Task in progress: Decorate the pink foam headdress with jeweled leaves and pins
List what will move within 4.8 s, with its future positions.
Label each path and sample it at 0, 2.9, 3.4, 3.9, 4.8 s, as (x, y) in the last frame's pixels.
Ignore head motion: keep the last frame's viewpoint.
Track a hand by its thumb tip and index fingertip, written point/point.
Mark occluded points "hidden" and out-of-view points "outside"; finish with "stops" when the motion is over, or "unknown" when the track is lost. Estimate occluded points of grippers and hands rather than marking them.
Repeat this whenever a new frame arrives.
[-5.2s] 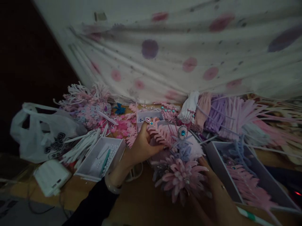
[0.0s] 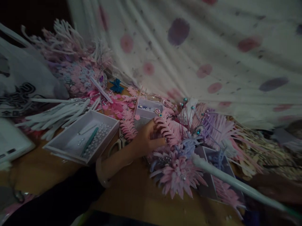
white marker pen with green band: hidden hidden (193, 197) (196, 197) (202, 197)
pink jeweled leaf sprig: (128, 126) (137, 122) (170, 154) (240, 222) (185, 222)
left hand: (170, 142)/(161, 129) (136, 121)/(134, 116) unknown

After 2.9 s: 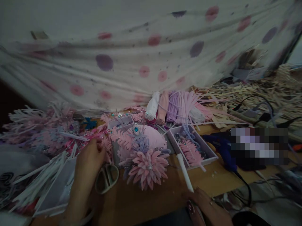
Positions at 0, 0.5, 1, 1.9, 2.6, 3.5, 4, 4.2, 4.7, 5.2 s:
pink jeweled leaf sprig: (107, 146) (132, 156) (179, 176) (150, 202) (77, 170) (105, 155) stops
pink jeweled leaf sprig: (190, 151) (190, 151) (190, 151) (190, 151) (190, 151) (190, 151) (189, 150) (199, 144) (212, 158) (217, 161)

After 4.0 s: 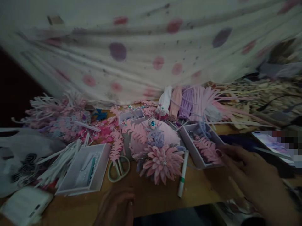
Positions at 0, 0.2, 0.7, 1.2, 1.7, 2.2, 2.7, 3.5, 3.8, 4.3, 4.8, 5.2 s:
pink jeweled leaf sprig: (208, 149) (222, 144) (243, 162) (250, 166) (217, 175) (205, 180) (201, 190) (204, 189) (202, 182) (203, 181) (201, 181) (197, 181)
right hand: (225, 154)/(219, 149) (242, 155)/(237, 148) (269, 183)/(276, 180) (275, 186)/(284, 185) (246, 203)/(257, 204) (220, 193)/(214, 186) (219, 197)/(212, 196) (227, 208)/(217, 187) (207, 198)/(204, 184) (207, 198)/(201, 186) (201, 203)/(195, 188) (202, 199)/(195, 189)

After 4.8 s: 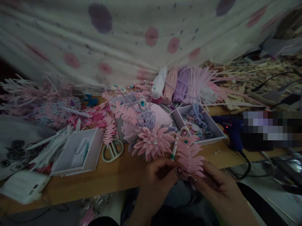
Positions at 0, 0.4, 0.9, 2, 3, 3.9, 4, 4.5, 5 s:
pink jeweled leaf sprig: (189, 156) (184, 156) (185, 153) (183, 156) (179, 160) (181, 163) (179, 163) (175, 163) (181, 167)
left hand: (183, 168)/(182, 170) (182, 170)/(181, 171) (176, 161)/(176, 169) (184, 169)/(185, 169) (187, 175)/(183, 166) (180, 176)/(174, 167) (180, 175)/(173, 165) (185, 175)/(178, 161) (192, 181)/(184, 165)
right hand: (187, 174)/(183, 162) (187, 170)/(183, 163) (186, 169)/(180, 160) (192, 173)/(184, 168) (190, 172)/(187, 177) (187, 175)/(185, 178) (186, 176)/(184, 178) (192, 172)/(187, 177) (204, 180)/(196, 177)

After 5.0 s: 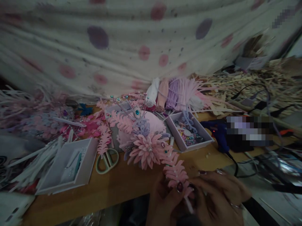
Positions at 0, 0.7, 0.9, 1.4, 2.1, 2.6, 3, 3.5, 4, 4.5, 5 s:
pink jeweled leaf sprig: (175, 171) (187, 166) (186, 166) (184, 165) (186, 163) (187, 163) (183, 165) (180, 166) (179, 164) (175, 169) (175, 168)
left hand: (184, 183)/(178, 169) (180, 182)/(181, 182) (174, 181)/(178, 177) (165, 176)/(171, 183) (169, 177)/(172, 178) (167, 173)/(169, 177) (163, 175)/(165, 177) (165, 181)/(169, 178) (162, 180)/(167, 182) (166, 185)/(171, 187) (166, 179)/(170, 186)
right hand: (196, 182)/(189, 179) (183, 176)/(178, 172) (181, 172)/(181, 177) (175, 178)/(173, 171) (177, 173)/(177, 169) (176, 174)/(177, 171) (172, 178)/(171, 174) (175, 181)/(177, 186) (174, 181)/(173, 180) (176, 192)/(176, 175) (174, 193)/(173, 175)

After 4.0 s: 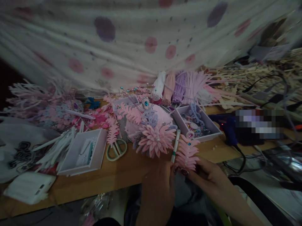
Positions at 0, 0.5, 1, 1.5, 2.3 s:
pink jeweled leaf sprig: (187, 154) (183, 158) (184, 157) (181, 157) (167, 158)
left hand: (170, 167)/(175, 169) (174, 172)/(179, 174) (175, 166)/(179, 173) (166, 162)/(172, 167) (172, 164)/(172, 162)
right hand: (182, 168)/(181, 167) (184, 177)/(184, 163) (183, 178)/(181, 163) (181, 173)/(178, 161) (185, 177)/(178, 168)

